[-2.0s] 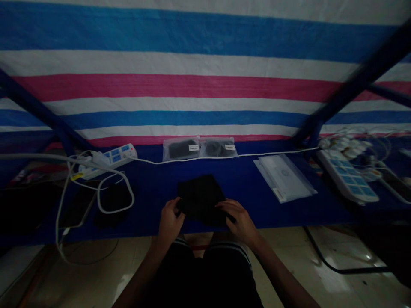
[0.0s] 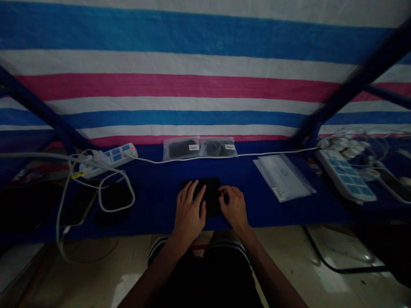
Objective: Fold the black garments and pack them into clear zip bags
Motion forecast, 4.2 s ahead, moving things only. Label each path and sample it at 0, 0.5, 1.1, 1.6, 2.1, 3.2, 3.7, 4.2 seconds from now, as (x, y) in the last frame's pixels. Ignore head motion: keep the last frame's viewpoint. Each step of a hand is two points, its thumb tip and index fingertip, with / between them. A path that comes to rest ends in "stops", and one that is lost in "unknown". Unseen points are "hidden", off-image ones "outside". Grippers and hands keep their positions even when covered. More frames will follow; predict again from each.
black fabric garment: (204, 196) (201, 194) (204, 195) (204, 203) (199, 203) (198, 199) stops
left hand: (201, 201)/(206, 187) (206, 204)/(208, 186) (206, 204)/(199, 182) (191, 204)/(207, 190) (193, 230)/(203, 218) (186, 204)/(188, 200) (190, 204)/(188, 200) (189, 194)/(187, 199)
right hand: (222, 194)/(218, 191) (211, 197)/(206, 184) (206, 199)/(211, 180) (224, 192)/(223, 184) (222, 193)/(221, 186) (206, 214)/(203, 198) (210, 203)/(208, 200) (213, 197)/(213, 203)

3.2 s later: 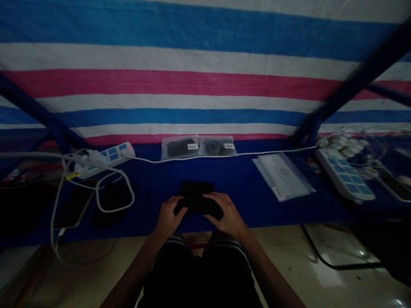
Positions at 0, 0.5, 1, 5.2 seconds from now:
left hand: (185, 204)/(187, 200) (189, 204)/(187, 200) (188, 194)/(186, 199) (186, 192)/(183, 188)
right hand: (205, 214)/(202, 198) (209, 203)/(207, 200) (213, 197)/(212, 203) unknown

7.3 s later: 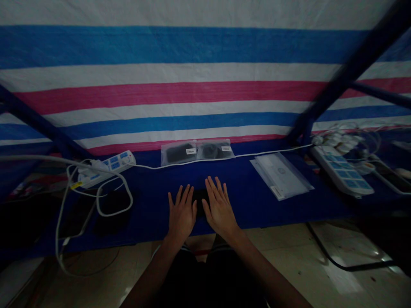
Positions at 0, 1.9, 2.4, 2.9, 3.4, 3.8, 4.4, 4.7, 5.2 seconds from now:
right hand: (204, 199)/(206, 180) (202, 202)/(204, 187) (202, 202)/(204, 188) (202, 202)/(204, 188) (209, 201)/(208, 186) (206, 202)/(203, 185) (237, 190)/(239, 178) (266, 186)/(271, 178) (264, 188)/(268, 181)

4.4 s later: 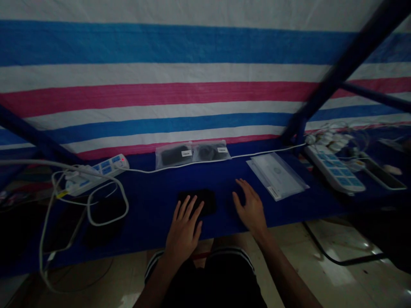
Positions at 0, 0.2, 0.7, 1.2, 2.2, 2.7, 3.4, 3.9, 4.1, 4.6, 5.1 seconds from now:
clear zip bag with logo: (279, 176) (279, 176) (278, 174) (278, 174) (175, 197) (161, 203) (160, 197) (161, 196) (163, 195) (167, 195) (168, 194)
right hand: (234, 192)/(236, 180) (262, 187)/(267, 178) (261, 189)/(264, 182) (267, 190)/(273, 177) (184, 242)/(170, 223) (206, 207)/(201, 191) (202, 201)/(207, 185) (204, 203)/(208, 195) (204, 203)/(207, 190) (202, 199)/(204, 193) (202, 199)/(208, 182)

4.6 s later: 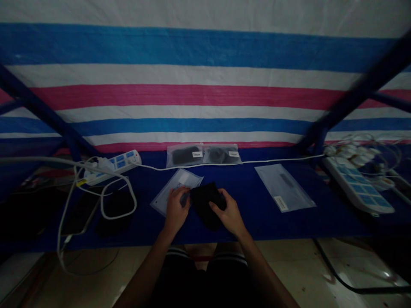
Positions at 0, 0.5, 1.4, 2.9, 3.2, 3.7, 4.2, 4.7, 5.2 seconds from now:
clear zip bag with logo: (176, 193) (177, 193) (177, 193) (189, 193) (190, 194) (196, 196) stops
left hand: (188, 196)/(191, 192) (189, 194)/(192, 190) (189, 193)/(193, 189) (202, 201)/(206, 195) (201, 201)/(206, 195) (206, 207)/(213, 203) (207, 207)/(212, 203) (206, 207)/(210, 205) (203, 207)/(210, 205)
right hand: (210, 202)/(213, 196) (210, 201)/(217, 185) (210, 197)/(215, 185) (202, 199)/(200, 195) (203, 199)/(201, 204) (202, 205)/(195, 200) (209, 204)/(203, 204) (205, 209)/(198, 208) (206, 208)/(200, 206)

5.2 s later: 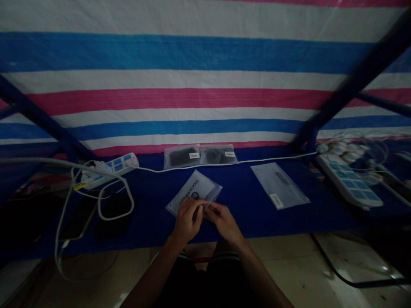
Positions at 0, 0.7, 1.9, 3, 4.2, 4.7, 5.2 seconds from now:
black fabric garment: (199, 198) (197, 197) (197, 194) (198, 195) (187, 211) (181, 215) (182, 212)
clear zip bag with logo: (194, 197) (193, 196) (194, 193) (196, 194) (185, 210) (179, 214) (181, 209)
left hand: (201, 207)/(207, 205) (196, 214)/(203, 205) (199, 220)/(201, 222) (195, 224)/(200, 227) (167, 238)/(178, 237) (156, 240)/(165, 241) (150, 206)/(148, 213)
right hand: (204, 208)/(198, 206) (209, 213)/(206, 196) (205, 221)/(204, 217) (208, 219)/(205, 216) (213, 212)/(211, 209) (215, 212)/(212, 210) (209, 214)/(210, 199)

